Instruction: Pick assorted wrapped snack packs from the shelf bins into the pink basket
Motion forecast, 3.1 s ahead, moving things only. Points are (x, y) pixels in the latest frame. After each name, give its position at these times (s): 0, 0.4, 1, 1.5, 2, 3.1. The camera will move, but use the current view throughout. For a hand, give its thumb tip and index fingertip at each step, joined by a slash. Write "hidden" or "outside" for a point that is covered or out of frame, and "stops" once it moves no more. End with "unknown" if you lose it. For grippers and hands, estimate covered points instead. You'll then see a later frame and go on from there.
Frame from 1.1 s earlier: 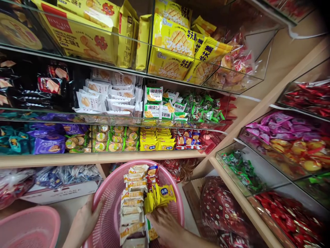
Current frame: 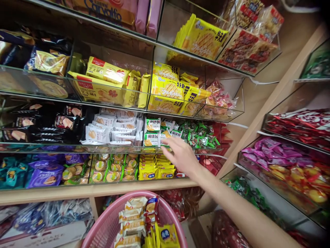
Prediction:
green-and-white cracker pack: (153, 125) (153, 125) (152, 125) (173, 185) outside outside
right hand: (164, 146)/(160, 143) (150, 131)/(147, 116) (152, 131)/(150, 118) (174, 199)/(175, 175) outside outside

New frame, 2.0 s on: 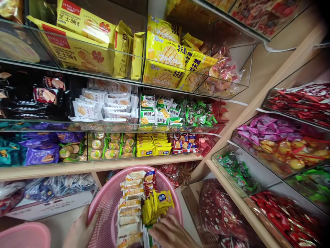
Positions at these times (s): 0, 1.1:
right hand: outside/(150, 233) outside

